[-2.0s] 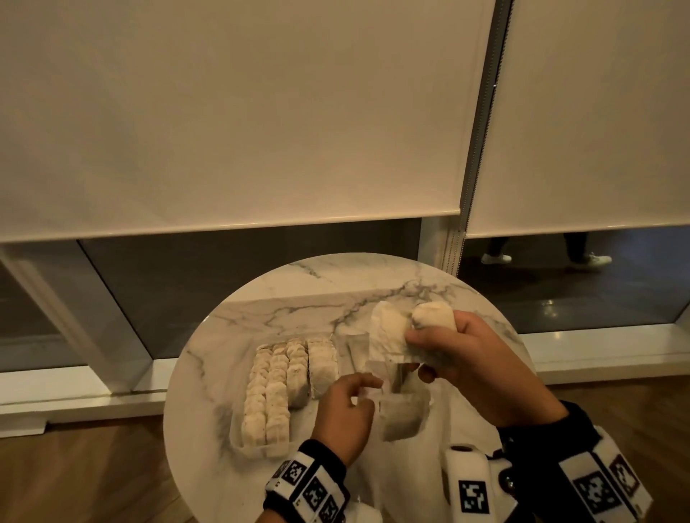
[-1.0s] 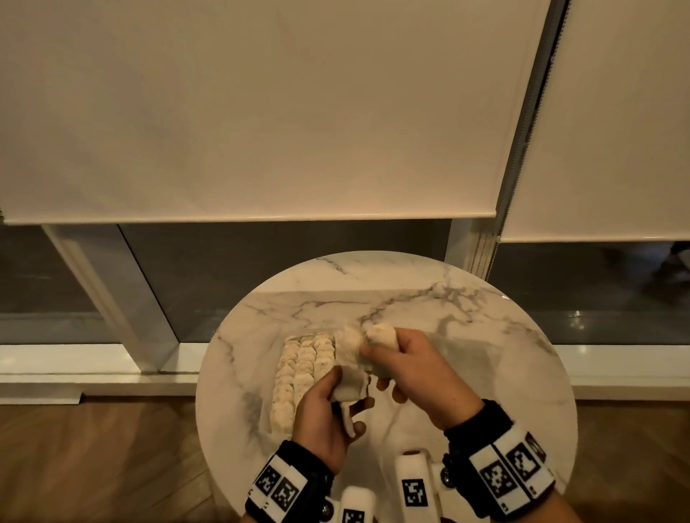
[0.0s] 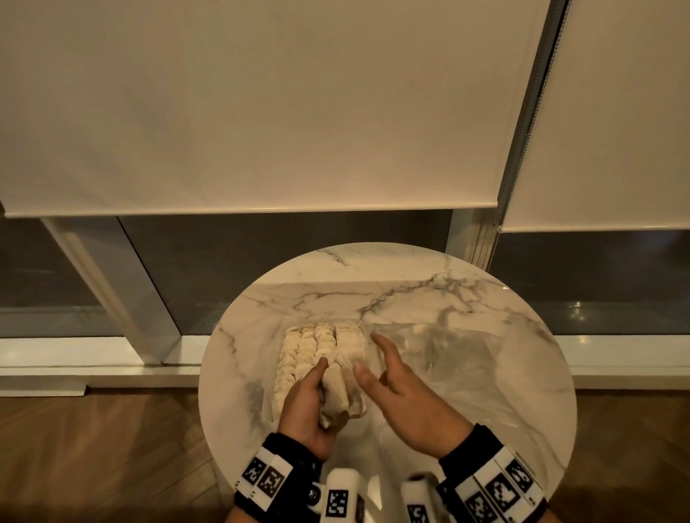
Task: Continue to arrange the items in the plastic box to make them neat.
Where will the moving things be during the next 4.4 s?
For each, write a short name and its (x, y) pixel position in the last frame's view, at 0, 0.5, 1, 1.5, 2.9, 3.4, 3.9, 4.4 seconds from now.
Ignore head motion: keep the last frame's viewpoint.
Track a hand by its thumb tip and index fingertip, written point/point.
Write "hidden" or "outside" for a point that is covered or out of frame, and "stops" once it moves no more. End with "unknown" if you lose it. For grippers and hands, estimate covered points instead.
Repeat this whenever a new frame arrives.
bunch of white tea bags: (335, 390) (279, 379) (279, 392) (287, 397) (278, 398) (253, 399) stops
white tea bag: hidden (356, 406) (351, 409) hidden (344, 372) (324, 380) stops
left hand: (331, 358)/(349, 362) (282, 358)/(294, 357) (273, 374)/(289, 374) (280, 378)/(294, 378) (271, 375)/(287, 375) (245, 376)/(256, 380) stops
right hand: (356, 366)/(368, 328) (419, 393)/(429, 381) (346, 397)/(348, 382) (334, 386)/(333, 382) (346, 363)/(346, 356) (326, 374)/(329, 366) (324, 374)/(337, 356) (329, 354)/(332, 351)

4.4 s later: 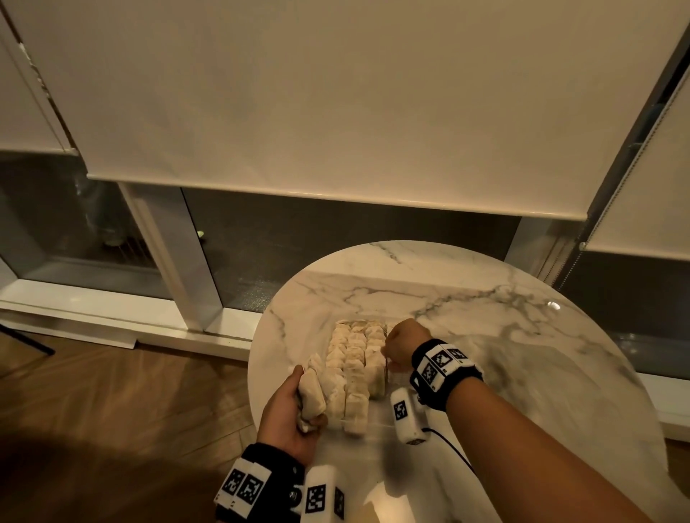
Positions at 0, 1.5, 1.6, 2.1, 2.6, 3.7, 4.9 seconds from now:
bunch of white tea bags: (313, 394) (371, 403) (366, 403) (341, 400) (317, 395) (321, 400) (391, 415)
white tea bag: hidden (417, 342) (420, 349) (417, 320) (404, 365) (400, 371) hidden
left hand: (305, 367)/(318, 372) (370, 380)/(385, 391) (366, 378)/(381, 388) (340, 372)/(354, 380) (316, 370)/(327, 377) (319, 376)/(331, 384) (388, 381)/(412, 398)
right hand: (382, 355)/(385, 353) (416, 349)/(413, 345) (421, 333)/(418, 332) (425, 313)/(424, 302) (403, 344)/(398, 342) (410, 349)/(399, 347) (393, 367)/(403, 380)

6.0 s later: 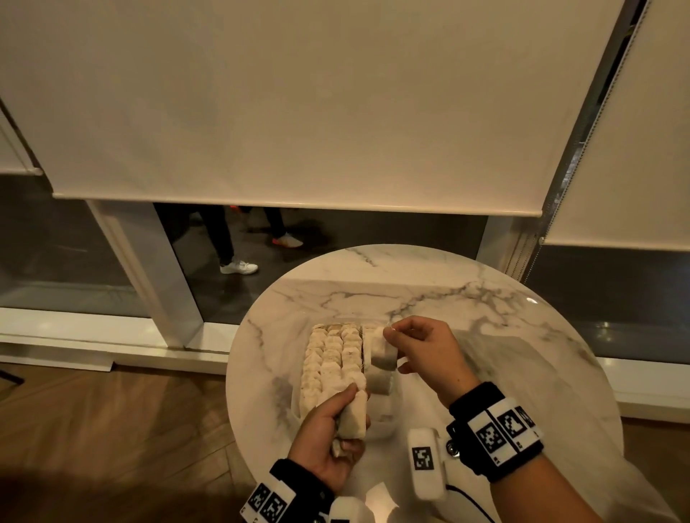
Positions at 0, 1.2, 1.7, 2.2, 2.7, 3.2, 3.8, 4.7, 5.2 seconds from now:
bunch of white tea bags: (351, 413) (276, 399) (284, 399) (351, 415) (371, 429) (367, 425) (296, 407) stops
white tea bag: (383, 349) (353, 384) (353, 383) hidden hidden hidden hidden hidden hidden
white tea bag: hidden hidden hidden hidden (379, 388) (383, 376) (363, 382) (353, 400) (353, 397)
left hand: (362, 390)/(367, 393) (275, 375)/(282, 375) (285, 376)/(290, 377) (354, 389)/(360, 391) (384, 401)/(386, 392) (376, 397)/(376, 387) (300, 388)/(307, 387) stops
right hand: (387, 331)/(388, 340) (356, 387)/(356, 375) (353, 371)/(359, 368) (361, 358)/(363, 382) (380, 375)/(384, 382) (379, 377)/(385, 379) (370, 369)/(362, 371) (358, 392)/(354, 387) (364, 376)/(363, 369)

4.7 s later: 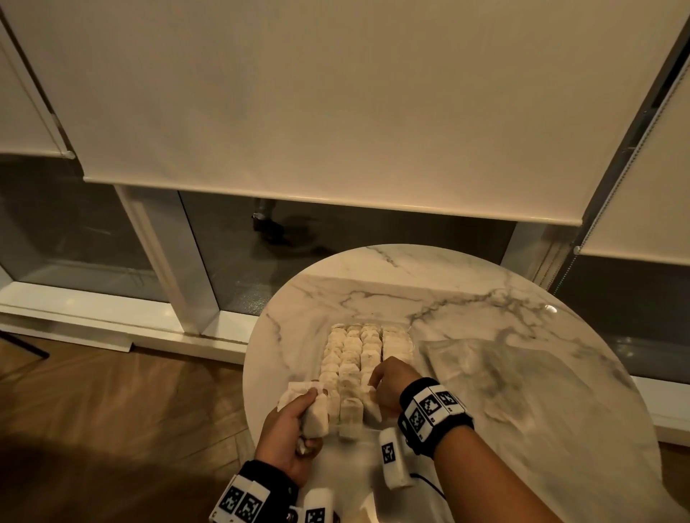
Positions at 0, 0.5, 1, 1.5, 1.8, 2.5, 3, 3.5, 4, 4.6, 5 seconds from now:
bunch of white tea bags: (312, 412) (312, 410) (365, 428) (390, 433) (389, 434) (355, 428) (329, 418) (323, 419) (326, 418) (334, 419) (350, 434)
white tea bag: hidden hidden hidden (403, 401) (400, 392) (401, 382) (401, 392) (398, 385) hidden hidden hidden
left hand: (318, 392)/(323, 394) (318, 389)/(323, 389) (369, 397)/(367, 391) (405, 409)/(393, 397) (400, 407)/(398, 402) (362, 406)/(367, 399) (337, 398)/(340, 391) (327, 400)/(332, 393) (330, 401)/(334, 394) (334, 393)/(342, 390) (352, 390)/(369, 392)
right hand: (377, 397)/(373, 391) (384, 381)/(383, 373) (362, 366)/(365, 379) (396, 386)/(394, 390) (402, 373)/(402, 377) (401, 355)/(404, 358) (403, 381)/(395, 380) (402, 362)/(397, 361) (389, 383)/(380, 386) (366, 372)/(359, 377) (357, 419)/(377, 429)

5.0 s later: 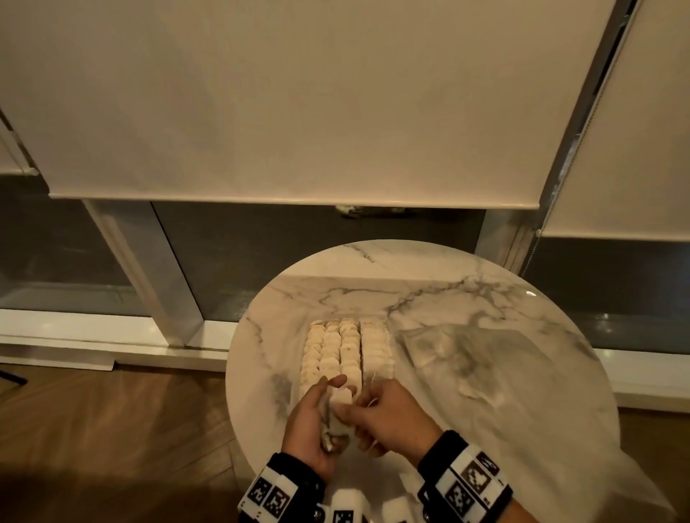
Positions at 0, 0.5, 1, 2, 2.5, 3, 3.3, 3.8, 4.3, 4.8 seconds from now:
bunch of white tea bags: (330, 423) (335, 425) (345, 424) (337, 418) (312, 425) (301, 425) (300, 424) (300, 424) (304, 408) (370, 440)
white tea bag: (342, 404) (352, 406) (366, 403) (359, 372) (374, 380) (355, 393) stops
left hand: (329, 381)/(346, 382) (342, 380)/(353, 378) (353, 385)/(368, 386) (350, 379)/(352, 384) (317, 383)/(324, 383) (308, 386)/(312, 385) (306, 386)/(312, 387) (306, 385)/(311, 385) (307, 396)/(313, 379) (390, 422)/(389, 396)
right hand: (333, 407)/(353, 414) (349, 397)/(363, 401) (362, 392)/(369, 401) (368, 354)/(365, 349) (367, 354)/(366, 359) (365, 376)/(357, 381) (360, 387)/(355, 383) (360, 388)/(359, 384) (381, 364)/(381, 363) (378, 390)/(374, 393)

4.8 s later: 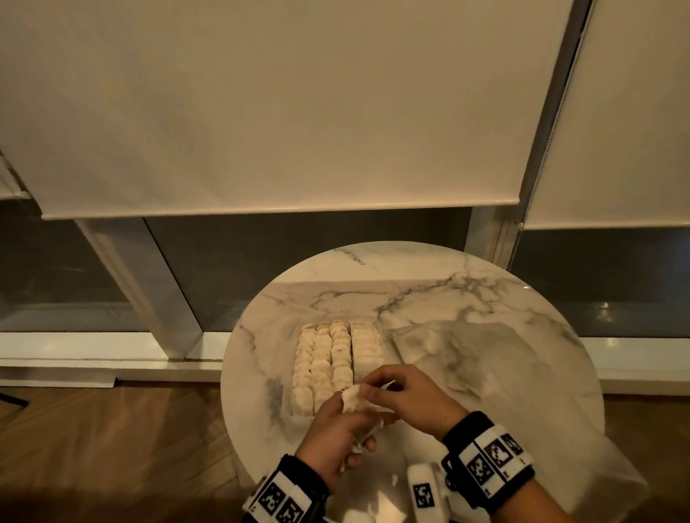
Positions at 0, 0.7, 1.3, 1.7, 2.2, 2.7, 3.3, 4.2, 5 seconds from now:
bunch of white tea bags: (357, 437) (306, 428) (286, 430) hidden hidden hidden hidden (303, 423) (333, 432)
white tea bag: (354, 399) (371, 385) (363, 373) (334, 381) (344, 385) (357, 368) (365, 378) hidden hidden
left hand: (376, 417)/(375, 393) (311, 392)/(318, 391) (293, 390)/(299, 388) (333, 381)/(337, 386) (346, 391)/(349, 395) (328, 389)/(325, 385) (317, 393)/(317, 387) (304, 382)/(318, 384) (323, 374)/(354, 382)
right hand: (362, 387)/(360, 391) (378, 365)/(379, 370) (378, 366)/(363, 337) (338, 362)/(337, 352) (335, 371)/(337, 376) (355, 349)/(358, 348) (364, 363)/(361, 360) (356, 362)/(346, 362) (339, 428)/(330, 414)

